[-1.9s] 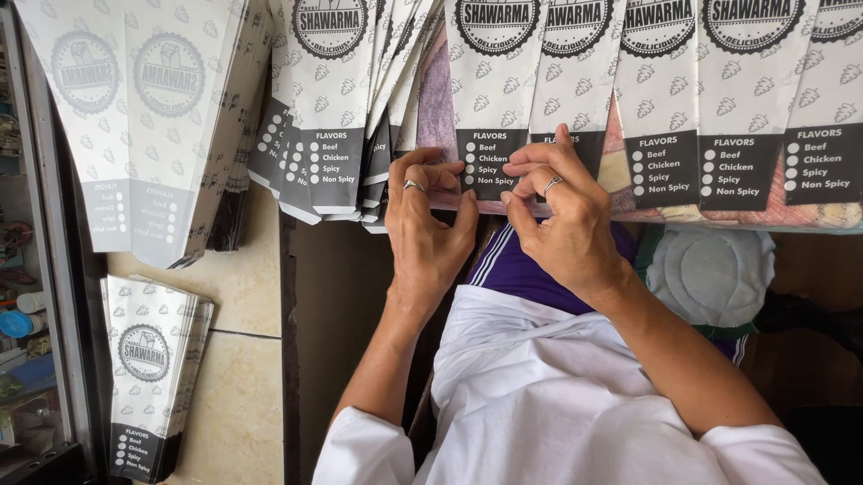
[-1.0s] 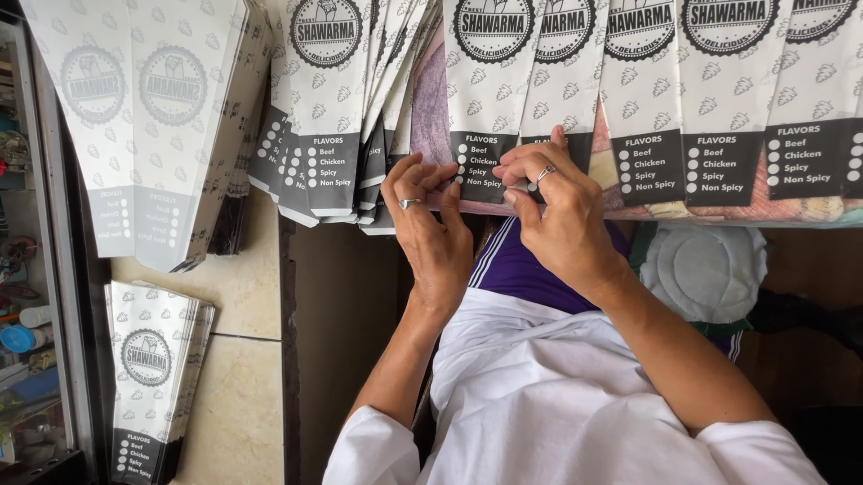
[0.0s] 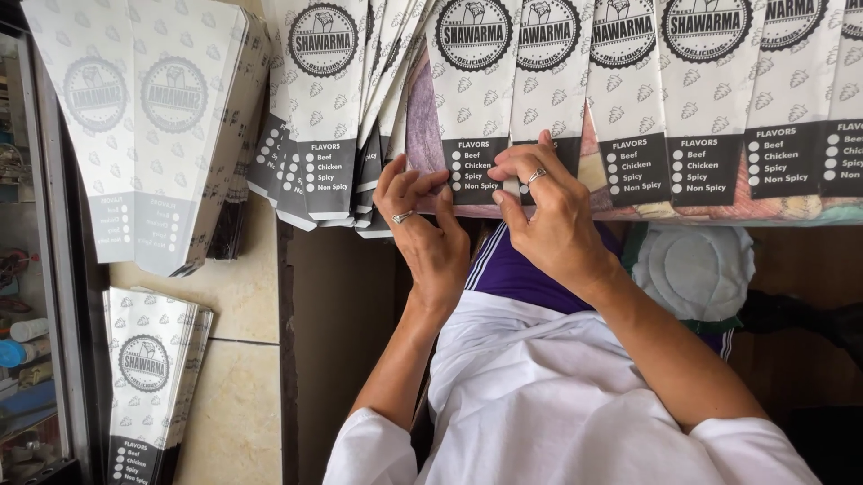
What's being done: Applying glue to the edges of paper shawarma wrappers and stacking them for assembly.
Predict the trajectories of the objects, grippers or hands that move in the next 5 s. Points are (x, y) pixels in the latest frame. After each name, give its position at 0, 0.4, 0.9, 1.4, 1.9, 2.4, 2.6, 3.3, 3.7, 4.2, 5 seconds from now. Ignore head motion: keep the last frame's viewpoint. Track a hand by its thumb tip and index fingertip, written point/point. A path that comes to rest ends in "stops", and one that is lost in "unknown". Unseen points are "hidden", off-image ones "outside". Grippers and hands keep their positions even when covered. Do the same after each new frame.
left hand: (444, 186)/(419, 175) (441, 187)/(428, 174) (487, 197)/(471, 183) (686, 308)/(705, 264) (674, 283)/(683, 272) (661, 278)/(669, 272) (665, 277)/(657, 273) (645, 267)/(641, 279) (654, 289)/(652, 267) (629, 278)/(631, 276) (670, 224)/(640, 233)
right hand: (490, 190)/(496, 179) (495, 191)/(497, 178) (537, 205)/(537, 180) (706, 296)/(718, 274) (720, 288)/(722, 283) (729, 301)/(742, 283) (729, 292)/(738, 293) (748, 299)/(744, 292) (719, 301)/(734, 287) (734, 300)/(739, 303) (764, 224)/(763, 217)

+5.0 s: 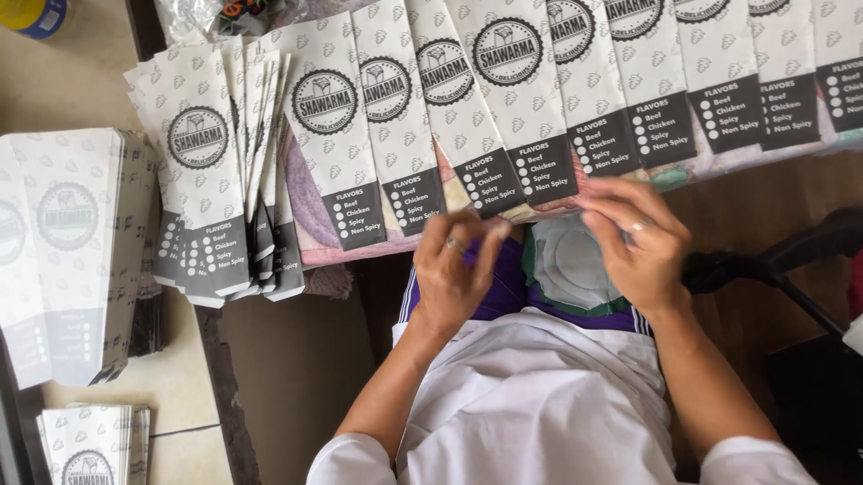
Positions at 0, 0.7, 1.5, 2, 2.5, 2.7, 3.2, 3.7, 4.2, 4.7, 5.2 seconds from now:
batch of printed shawarma wrappers: (566, 88) (566, 88) (564, 81) (520, 90) (479, 98) (476, 100) (500, 91) (468, 85) (447, 89) (479, 90) (484, 107)
left hand: (506, 226)/(486, 240) (489, 204)/(484, 192) (359, 175)/(328, 151) (478, 165)/(414, 108) (431, 89)/(372, 88) (466, 84)/(406, 85) (466, 66)/(439, 76) (427, 67)/(433, 47) (432, 59)/(411, 41) (461, 64)/(434, 46) (449, 68)/(411, 43)
right hand: (582, 207)/(579, 202) (507, 185)/(503, 178) (779, 42)/outside (620, 59)/outside (545, 108)/(594, 61) (522, 125)/(555, 79) (496, 102)/(553, 17) (548, 58)/(553, 50) (571, 125)/(571, 69) (617, 79)/(657, 74) (649, 105)/(660, 99)

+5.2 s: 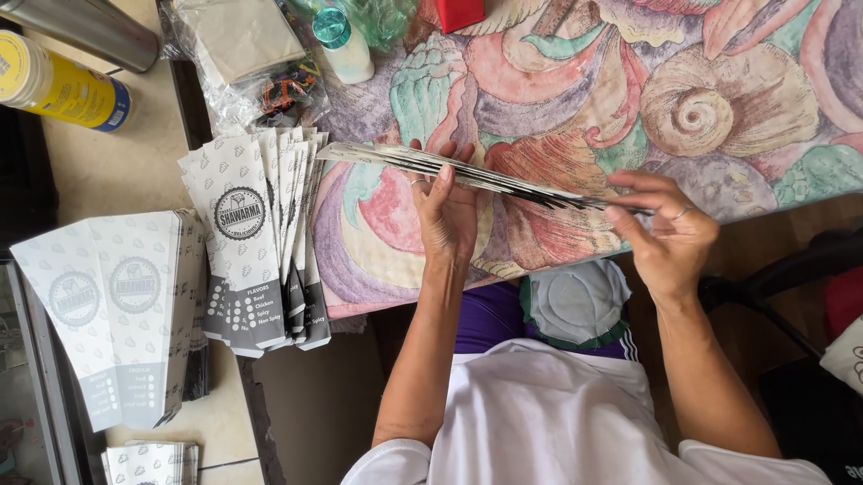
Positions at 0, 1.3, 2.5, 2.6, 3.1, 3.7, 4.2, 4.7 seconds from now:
batch of printed shawarma wrappers: (479, 178) (474, 173) (524, 193) (525, 197) (524, 202) (522, 196) stops
left hand: (447, 169)/(416, 141) (447, 160)/(447, 142) (465, 213)/(419, 161) stops
right hand: (606, 204)/(614, 201) (550, 228)/(609, 150) (597, 192)/(661, 121) (624, 194)/(667, 132) (646, 185)/(647, 182) (646, 178)/(649, 173) (655, 180)/(658, 179) (637, 193)/(653, 179)

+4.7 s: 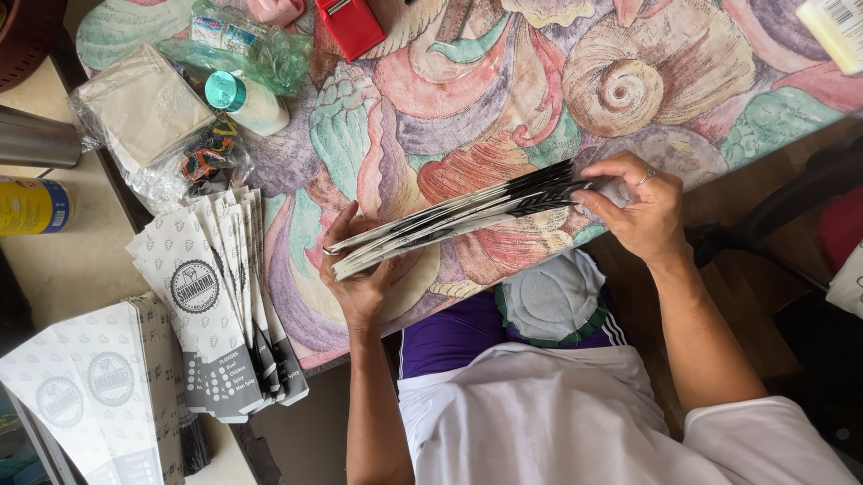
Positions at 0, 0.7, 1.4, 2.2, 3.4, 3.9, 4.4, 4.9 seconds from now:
batch of printed shawarma wrappers: (456, 220) (457, 220) (458, 220) (456, 218) (453, 217) (457, 208) (460, 216) (478, 287)
left hand: (400, 246)/(347, 206) (398, 246)/(350, 204) (396, 248)/(349, 204) (399, 246)/(354, 203) (396, 240)/(350, 207) (411, 246)/(353, 206) (404, 241)/(367, 212) (360, 289)/(319, 242)
right hand: (575, 191)/(587, 175) (583, 182)/(578, 179) (587, 174)/(582, 171) (579, 152)/(585, 150) (568, 205)/(559, 141) (552, 204)/(564, 143) (558, 195)/(565, 182) (607, 280)/(635, 209)

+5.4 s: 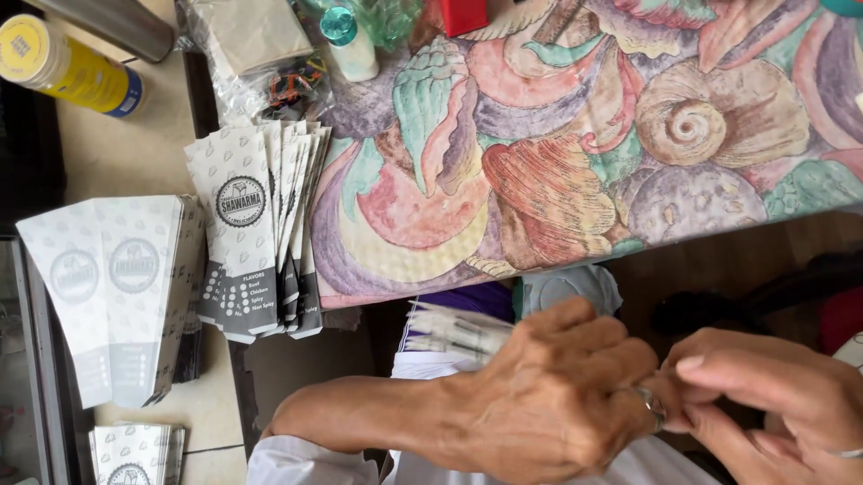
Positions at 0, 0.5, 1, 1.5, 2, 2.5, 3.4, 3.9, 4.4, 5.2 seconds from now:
batch of printed shawarma wrappers: (472, 337) (440, 356) (630, 371) (615, 387) (631, 309) (528, 213) (515, 191) hidden hidden hidden
left hand: (671, 408)/(661, 398) (624, 413)/(637, 413) (638, 365)/(617, 355) (621, 385)/(627, 374) (611, 318)/(604, 300) (438, 228)/(417, 197) (406, 180)/(389, 165) (242, 244)/(246, 198) (338, 215)/(307, 183) (350, 226)/(317, 196)
right hand: (657, 403)/(705, 383) (635, 416)/(664, 384) (630, 361)/(628, 321) (655, 380)/(645, 378) (606, 323)/(606, 277) (676, 213)/(690, 201) (607, 193)/(613, 177) outside (680, 53)/(683, 45) (464, 271)/(450, 240)

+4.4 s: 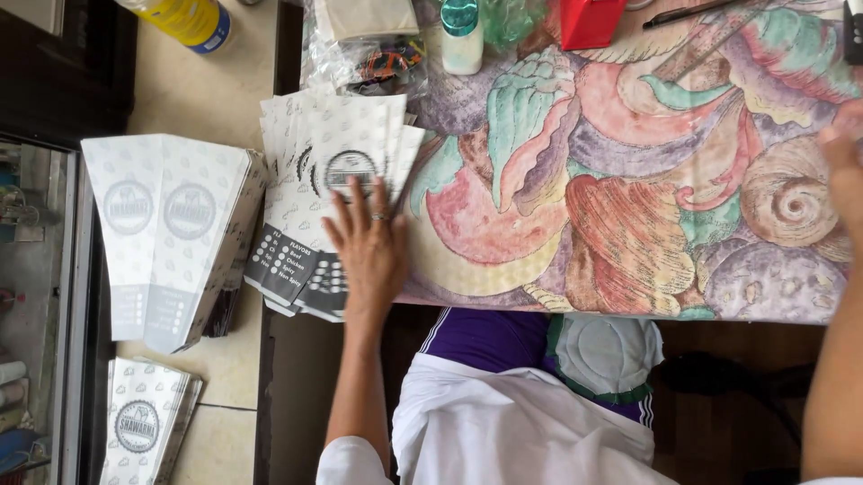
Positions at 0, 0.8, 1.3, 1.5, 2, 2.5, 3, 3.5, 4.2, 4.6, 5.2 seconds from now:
single shawarma wrapper: hidden (527, 206) (603, 200) (608, 201) (612, 205) (609, 202) (616, 204) (786, 204) (791, 216) stops
single shawarma wrapper: hidden (515, 185) (515, 185) (515, 185) (515, 185) (515, 185) (515, 185) (601, 192) (608, 207) stops
single shawarma wrapper: hidden (398, 194) (458, 194) stops
single shawarma wrapper: hidden (350, 198) (395, 197) stops
left hand: (404, 217)/(381, 178) (414, 231)/(388, 193) (573, 283)/(574, 274) (604, 321)/(598, 306) (601, 311)/(598, 307) (585, 300)/(596, 296) (568, 299)/(589, 299) (587, 289)/(614, 265) (597, 317)/(594, 309) (597, 306)/(592, 306) (578, 300)/(590, 297)
right hand: (808, 133)/(816, 127) (523, 307)/(517, 273) (620, 309)/(621, 303) (606, 315)/(612, 308) (616, 308)/(619, 309) (618, 302)/(622, 303) (610, 297)/(607, 280) (784, 291)/(774, 273) (610, 315)/(614, 312) (612, 304)/(617, 309) (622, 302)/(620, 301)

